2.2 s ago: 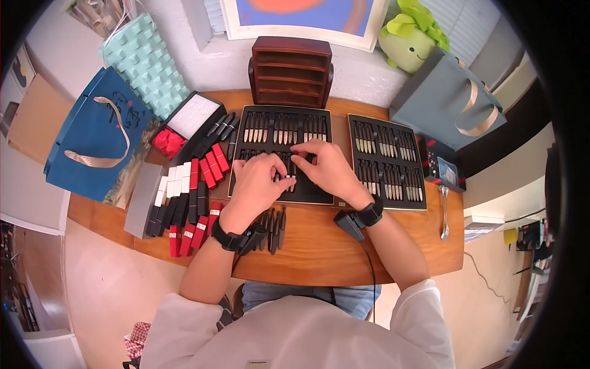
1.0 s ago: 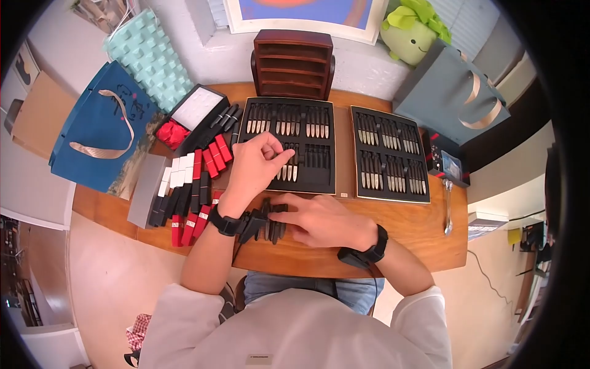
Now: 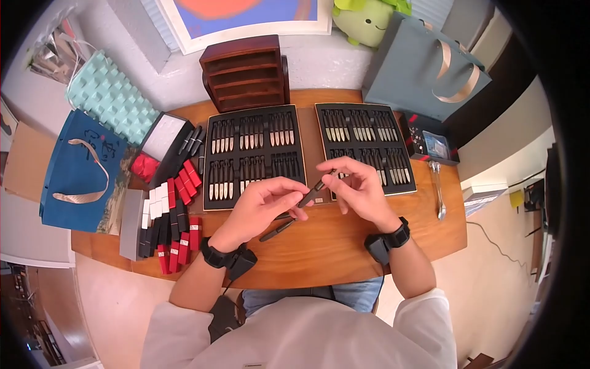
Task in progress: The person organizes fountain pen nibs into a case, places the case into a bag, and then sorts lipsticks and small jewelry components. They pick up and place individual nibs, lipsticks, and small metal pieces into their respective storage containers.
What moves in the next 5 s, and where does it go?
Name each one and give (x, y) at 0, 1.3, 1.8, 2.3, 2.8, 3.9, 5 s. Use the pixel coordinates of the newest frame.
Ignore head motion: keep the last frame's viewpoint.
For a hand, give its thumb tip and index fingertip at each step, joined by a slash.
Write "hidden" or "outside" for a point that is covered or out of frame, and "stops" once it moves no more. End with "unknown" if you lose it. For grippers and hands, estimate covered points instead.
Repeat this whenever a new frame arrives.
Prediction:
dark pen with silver nib end: (313, 192) (276, 175) stops
dark pen with silver nib end: (277, 231) (277, 231) (277, 231) (275, 231) (301, 220) (323, 204) (307, 188)
left hand: (298, 195)/(307, 192) (266, 179)/(253, 177) (274, 187)/(263, 188) (261, 168)/(250, 174) (292, 195)/(280, 195) (294, 197)/(295, 194) (283, 185)/(287, 190)
right hand: (325, 183)/(319, 171) (276, 167)/(272, 149) (277, 179)/(279, 173) (290, 221)/(287, 212) (329, 219)/(326, 212) (329, 211)/(329, 202) (320, 174)/(314, 175)

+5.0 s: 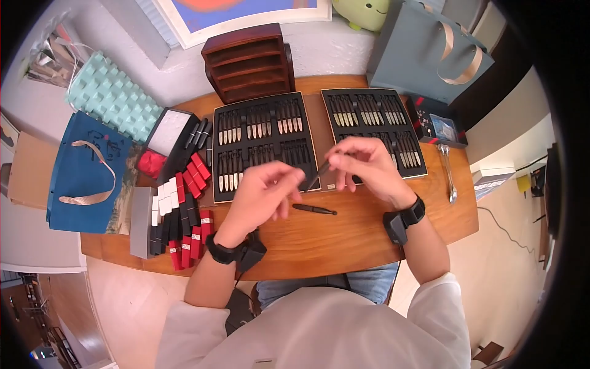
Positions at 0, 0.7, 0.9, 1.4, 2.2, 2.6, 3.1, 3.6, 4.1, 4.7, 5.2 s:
dark pen with silver nib end: (319, 173) (289, 159) (288, 160) (290, 166) (289, 158) stops
dark pen with silver nib end: (314, 209) (314, 209) (314, 209) (314, 209) (329, 185) (331, 176) (329, 173) (299, 162) (293, 158) stops
left hand: (295, 172)/(298, 177) (293, 178)/(276, 178) (292, 177)/(276, 178) (279, 165)/(265, 170) (317, 194)/(320, 172) (311, 187)/(315, 174) (313, 192)/(316, 188) (289, 168)/(284, 167) (300, 185)/(299, 172) (300, 186)/(298, 177) (300, 186)/(298, 179)
right hand: (332, 158)/(326, 160) (287, 149)/(293, 143) (296, 155)/(295, 151) (299, 161)/(294, 155) (338, 189)/(336, 179) (348, 178)/(338, 161) (347, 159)/(338, 152) (299, 146)/(296, 139) (294, 148)/(295, 139) (297, 149)/(296, 146) (304, 160)/(300, 157)

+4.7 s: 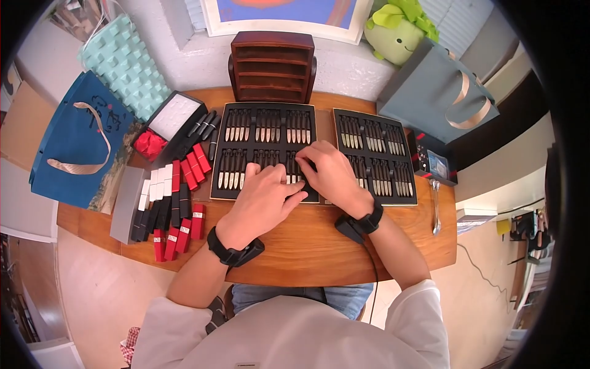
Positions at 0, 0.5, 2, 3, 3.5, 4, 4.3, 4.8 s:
dark pen with silver nib end: hidden hidden (326, 195) (338, 198) (326, 196) (322, 194) (313, 173) (303, 176)
left hand: (302, 197)/(301, 188) (301, 196)/(299, 189) (315, 194)/(319, 190) (322, 208)/(327, 206) (326, 205)/(331, 207) (318, 190)/(323, 200) (303, 181)/(297, 189) (297, 188)/(299, 183)
right hand: (303, 161)/(303, 157) (309, 172)/(305, 168) (329, 200)/(327, 192) (355, 177)/(345, 172) (330, 201)/(326, 187) (331, 206)/(328, 188) (328, 180)/(327, 169) (308, 186)/(309, 174)

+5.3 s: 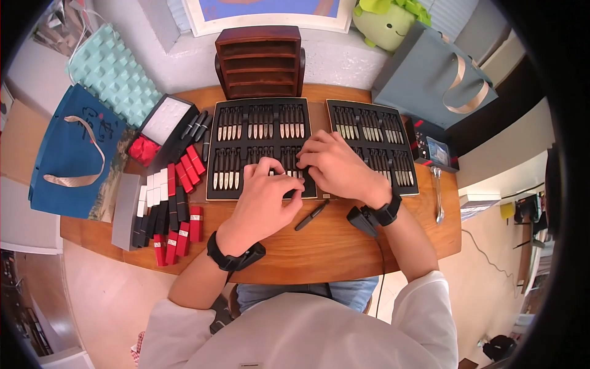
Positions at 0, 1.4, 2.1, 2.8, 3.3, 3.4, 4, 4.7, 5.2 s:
dark pen with silver nib end: (312, 215) (335, 180) (333, 179) (338, 184) (309, 166) (308, 163) (304, 165) (306, 169) (313, 177)
left hand: (296, 197)/(300, 187) (305, 177)/(316, 178) (306, 184)/(313, 177) (311, 194)/(317, 192) (306, 189)/(299, 189) (306, 194)/(304, 187) (309, 201)/(304, 190) (309, 202)/(305, 191) (295, 176)/(295, 168)
right hand: (315, 171)/(304, 166) (343, 186)/(340, 175) (344, 185)/(340, 174) (346, 182)/(343, 172) (312, 157)/(311, 142) (308, 156)/(308, 140) (306, 159)/(308, 152) (311, 169)/(310, 164) (327, 175)/(327, 168)

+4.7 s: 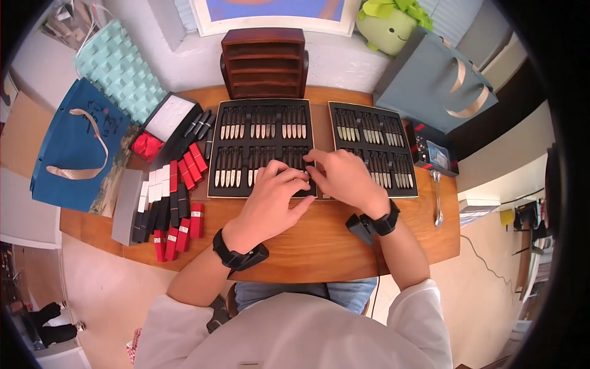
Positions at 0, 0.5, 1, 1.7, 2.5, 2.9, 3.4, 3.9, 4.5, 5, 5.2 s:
bunch of red, black and white lipsticks: (167, 208) (167, 208) (167, 208) (167, 208) (167, 208) (167, 208) (167, 208) (167, 208) (167, 208) (158, 222) (159, 220)
bunch of black lipstick tubes: (200, 125) (200, 125) (200, 125) (200, 125) (200, 125) (200, 125) (209, 123) (205, 124) (193, 137) (184, 142) (184, 142)
left hand: (309, 201)/(306, 190) (296, 175)/(296, 168) (222, 188)/(215, 185) (209, 197)/(206, 191) (211, 184)/(209, 178) (217, 185)/(213, 182) (214, 148)/(220, 126) (213, 154)/(207, 138) (185, 163)/(183, 144) (173, 254)/(153, 228) (171, 249)/(151, 224)
right hand: (312, 169)/(311, 164) (328, 175)/(328, 168) (414, 184)/(416, 182) (426, 170)/(432, 180) (420, 181)/(420, 187) (423, 182)/(425, 188) (416, 171)/(419, 175) (417, 178)/(420, 180) (308, 202)/(312, 192) (196, 261)/(173, 224) (186, 258)/(166, 217)

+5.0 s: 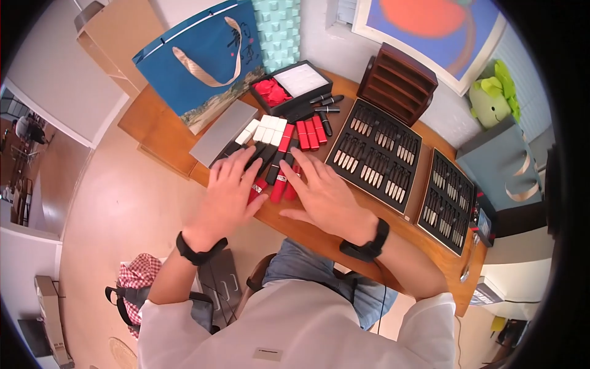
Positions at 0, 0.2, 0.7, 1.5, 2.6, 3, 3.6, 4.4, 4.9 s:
bunch of red, black and white lipsticks: (265, 159) (262, 158) (258, 151) (245, 147) stops
bunch of black lipstick tubes: (325, 106) (325, 106) (325, 106) (325, 106) (316, 105) (313, 103) stops
row of red lipsticks: (311, 133) (311, 133) (311, 133) (311, 133) (311, 133) (311, 133) (303, 133) (296, 123) (296, 123)
left hand: (262, 194)/(258, 161) (258, 190)/(253, 158) (248, 172)/(244, 141) (296, 98)/(299, 93) (290, 97)/(291, 95) (289, 95)/(287, 95) (330, 137)/(330, 119) (328, 143)/(317, 143) (317, 146)/(303, 148)
right hand: (285, 210)/(286, 166) (271, 204)/(273, 159) (258, 198)/(263, 148) (333, 115)/(332, 113) (321, 115)/(322, 111) (319, 113)/(322, 115) (344, 129)/(341, 127) (414, 182)/(413, 177) (472, 239)/(468, 246)

